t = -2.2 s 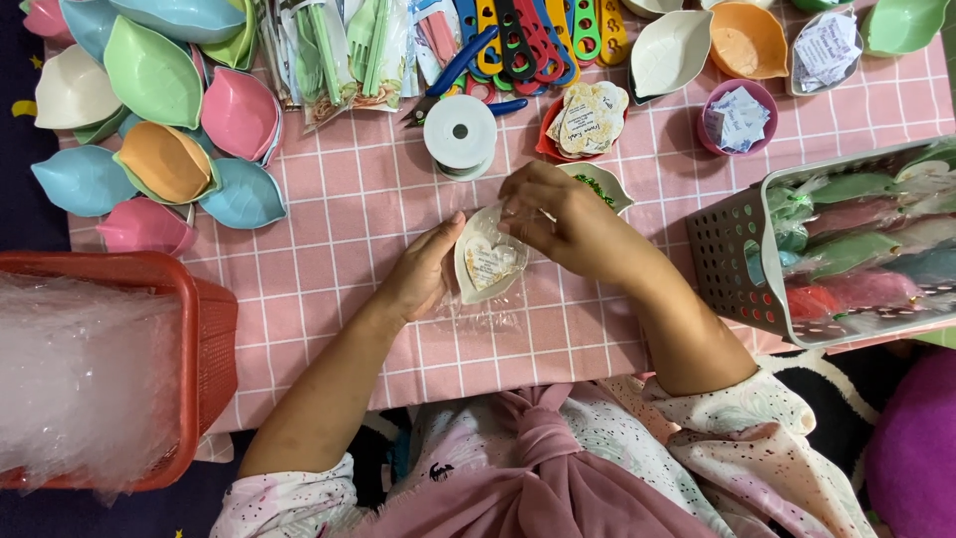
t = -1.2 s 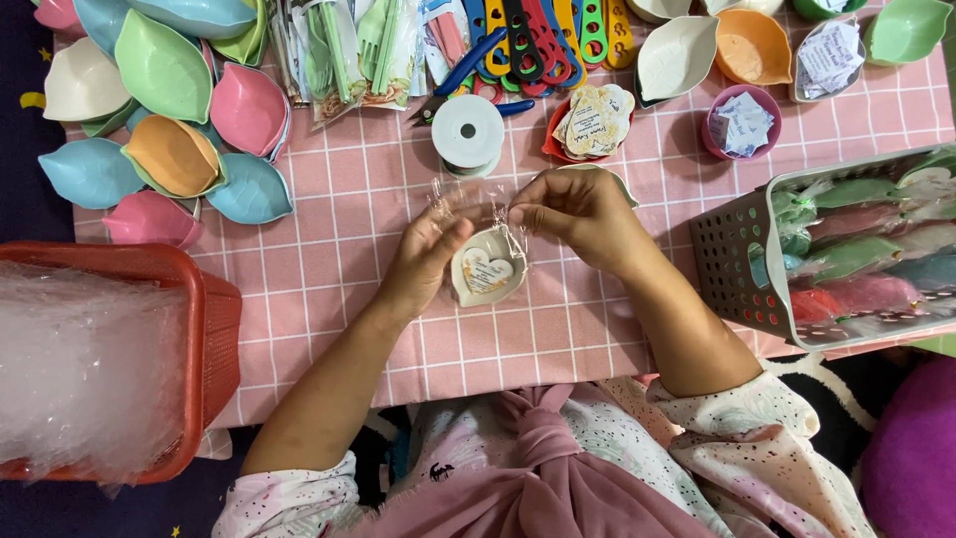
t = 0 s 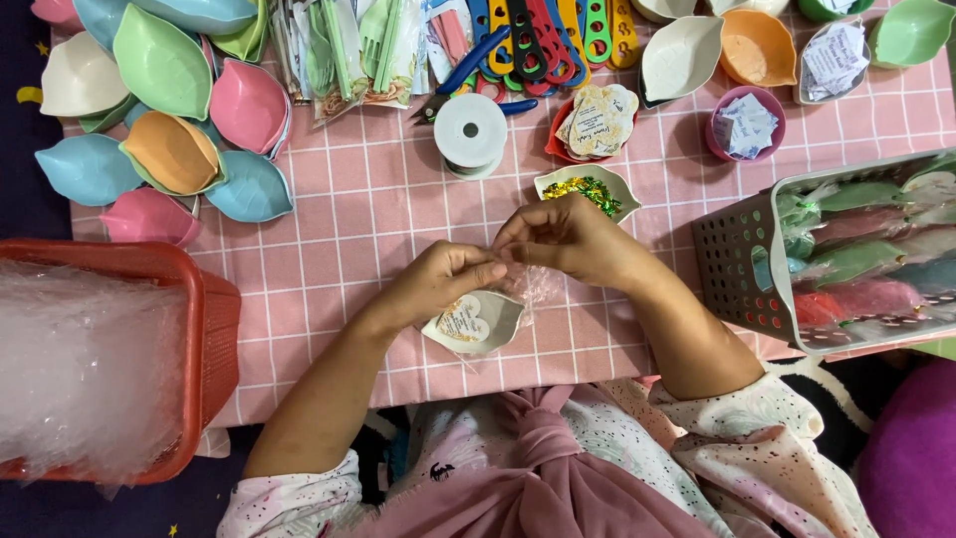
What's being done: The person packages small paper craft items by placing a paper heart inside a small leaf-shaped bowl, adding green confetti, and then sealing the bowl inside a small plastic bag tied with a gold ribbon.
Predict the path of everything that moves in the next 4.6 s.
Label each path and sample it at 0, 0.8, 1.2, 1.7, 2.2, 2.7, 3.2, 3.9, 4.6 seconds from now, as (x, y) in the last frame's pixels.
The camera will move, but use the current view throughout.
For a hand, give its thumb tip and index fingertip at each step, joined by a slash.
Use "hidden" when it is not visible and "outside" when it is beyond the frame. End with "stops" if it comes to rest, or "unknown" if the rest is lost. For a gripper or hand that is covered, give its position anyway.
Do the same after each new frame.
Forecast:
cream leaf-shaped bowl with paper heart in clear bag: (475, 321) (474, 315) (476, 310) (485, 322) (490, 301) (499, 298) (490, 306) (523, 294) (527, 290)
left hand: (509, 270)/(525, 262) (490, 254)/(500, 250) (484, 251)/(493, 248) (493, 260)/(504, 263) (490, 250)/(506, 250) (496, 252)/(506, 243) (497, 252)/(506, 238) (491, 247)/(493, 238) (486, 242)/(502, 225)
right hand: (505, 257)/(495, 247) (503, 244)/(493, 253) (504, 260)/(498, 249) (501, 270)/(485, 249) (507, 250)/(505, 231) (506, 236)/(502, 243) (502, 247)/(495, 244) (504, 252)/(502, 232) (498, 247)/(506, 236)

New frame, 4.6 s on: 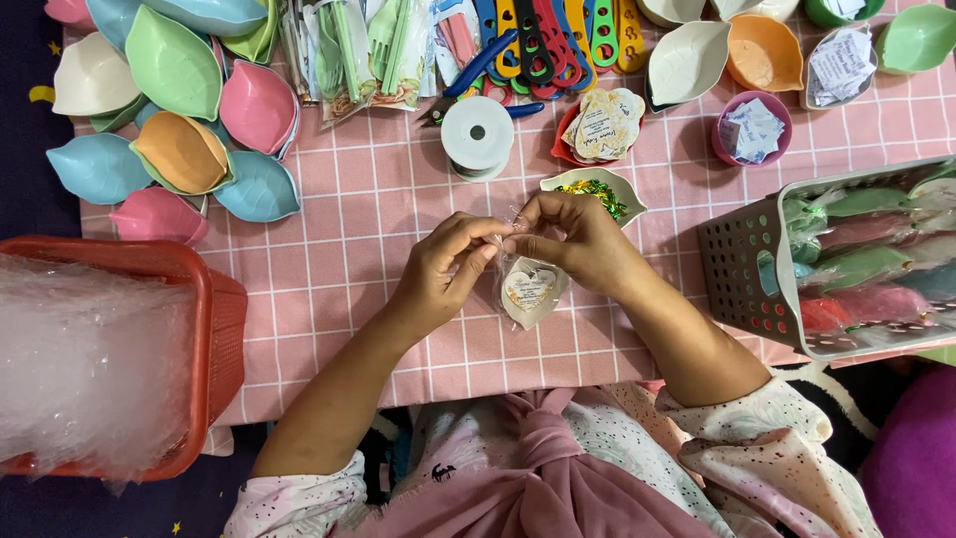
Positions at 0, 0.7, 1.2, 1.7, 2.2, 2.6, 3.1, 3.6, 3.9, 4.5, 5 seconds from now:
cream leaf-shaped bowl with paper heart in clear bag: (532, 291) (515, 290) (505, 303) (526, 286) (519, 281) (498, 281) (480, 292) (481, 316) (487, 303) (482, 309) (477, 252)
left hand: (492, 243)/(508, 227) (490, 244)/(494, 243) (493, 251)/(496, 233) (491, 248)/(489, 215) (480, 235)/(483, 231) (464, 224)/(468, 220) (459, 216)/(460, 209) (502, 251)/(501, 213) (509, 263)/(514, 231) (501, 246)/(518, 252) (444, 210)/(454, 209)
right hand: (503, 249)/(511, 237) (504, 251)/(506, 242) (505, 249)/(503, 253) (506, 245)/(509, 239) (499, 246)/(498, 240) (501, 274)/(498, 251) (488, 251)/(485, 246) (506, 248)/(498, 246) (515, 230)/(513, 230) (512, 232)/(508, 235) (495, 238)/(499, 190)

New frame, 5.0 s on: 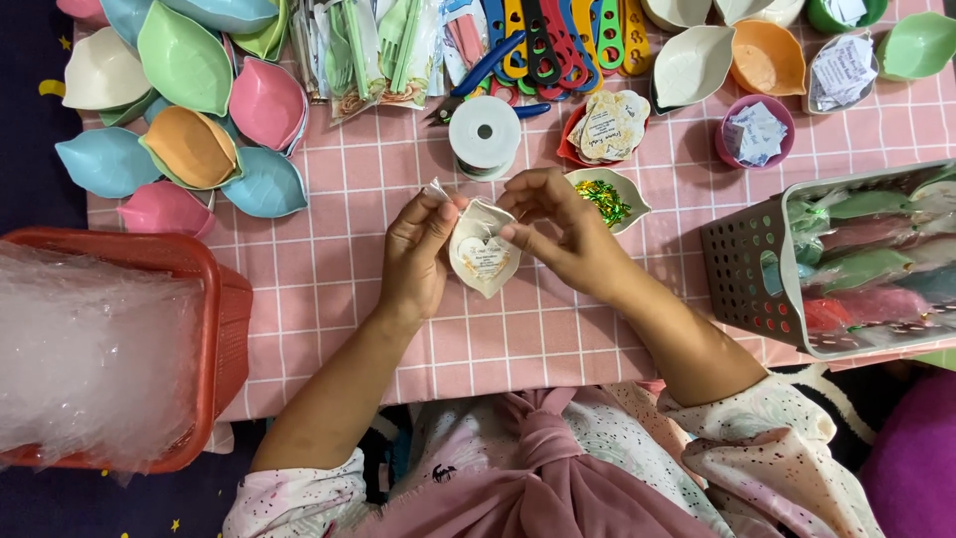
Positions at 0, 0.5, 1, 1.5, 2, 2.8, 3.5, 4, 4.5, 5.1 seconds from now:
cream leaf-shaped bowl with paper heart in clear bag: (484, 250) (501, 263) (492, 252) (474, 239) (485, 258) (493, 272) (520, 272) (524, 271) (529, 277) (525, 270)
left hand: (452, 208)/(462, 207) (454, 213)/(466, 209) (440, 202)/(454, 204) (416, 191)/(432, 190) (450, 208)/(460, 206) (461, 222)/(475, 222) (486, 228)/(497, 232) (493, 239)/(500, 230) (498, 238)/(498, 218) (493, 236)/(482, 202)
right hand: (502, 236)/(506, 189) (501, 234)/(497, 211) (512, 229)/(496, 202) (535, 224)/(510, 199) (590, 195)/(591, 196) (587, 195)/(588, 192) (519, 238)/(520, 228) (503, 230)/(504, 228) (509, 222)/(508, 221) (505, 229)/(502, 224)

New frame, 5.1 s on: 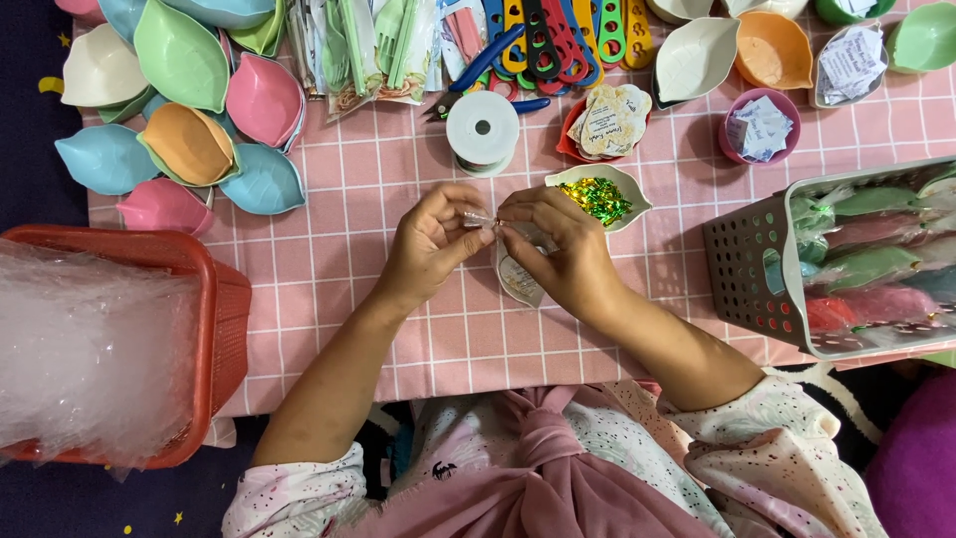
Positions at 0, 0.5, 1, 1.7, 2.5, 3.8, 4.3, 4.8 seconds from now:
left hand: (491, 233)/(480, 199) (488, 232)/(471, 205) (489, 223)/(492, 213) (505, 235)/(500, 223) (495, 220)/(492, 213) (494, 216)/(498, 206) (475, 204)/(482, 204) (498, 226)/(494, 213)
right hand: (502, 227)/(500, 221) (502, 233)/(501, 228) (499, 225)/(497, 223) (490, 239)/(499, 220) (501, 223)/(501, 222) (504, 221)/(509, 221) (508, 217)/(510, 220) (518, 200)/(509, 206)

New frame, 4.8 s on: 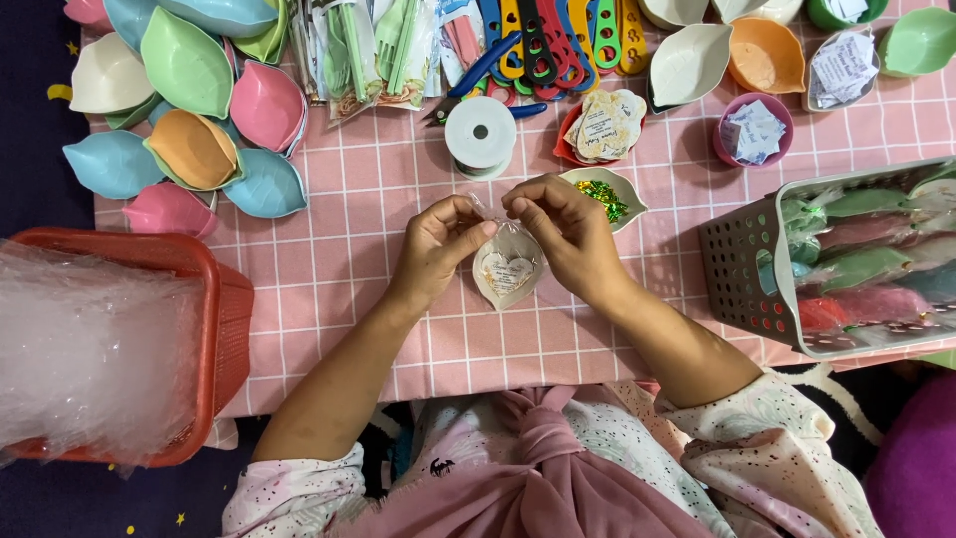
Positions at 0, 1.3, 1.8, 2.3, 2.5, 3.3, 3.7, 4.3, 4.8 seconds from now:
cream leaf-shaped bowl with paper heart in clear bag: (506, 269) (505, 273) (505, 271) (492, 283) (485, 284) (496, 274) (498, 277) (502, 243) (495, 246)
left hand: (495, 228)/(491, 216) (486, 224)/(480, 200) (482, 217)/(485, 201) (487, 222)/(475, 218) (486, 222)/(474, 217) (496, 232)/(491, 222) (499, 242)/(492, 239) (473, 211)/(467, 206) (463, 200)/(467, 207)
right hand: (514, 202)/(505, 208) (492, 236)/(493, 223) (494, 231)/(495, 222) (490, 235)/(493, 227) (488, 235)/(486, 230) (499, 223)/(498, 229) (500, 218)/(497, 223) (475, 259)/(501, 213) (472, 251)/(471, 214)

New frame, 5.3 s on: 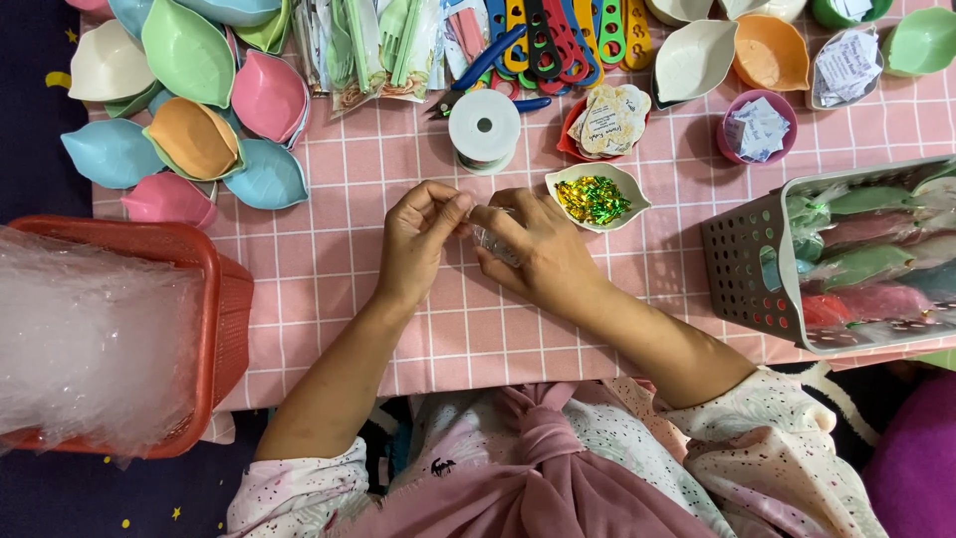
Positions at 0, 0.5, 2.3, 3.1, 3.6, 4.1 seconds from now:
cream leaf-shaped bowl with paper heart in clear bag: (499, 244) (521, 270) hidden hidden hidden outside
left hand: (467, 195)/(469, 203) (487, 209)/(493, 214) (373, 168)/(380, 127) (349, 157)/(360, 134) (346, 156)/(362, 142) (358, 166)/(374, 158)
right hand: (475, 248)/(471, 213) (504, 210)/(503, 213) (843, 305)/(922, 304) unknown

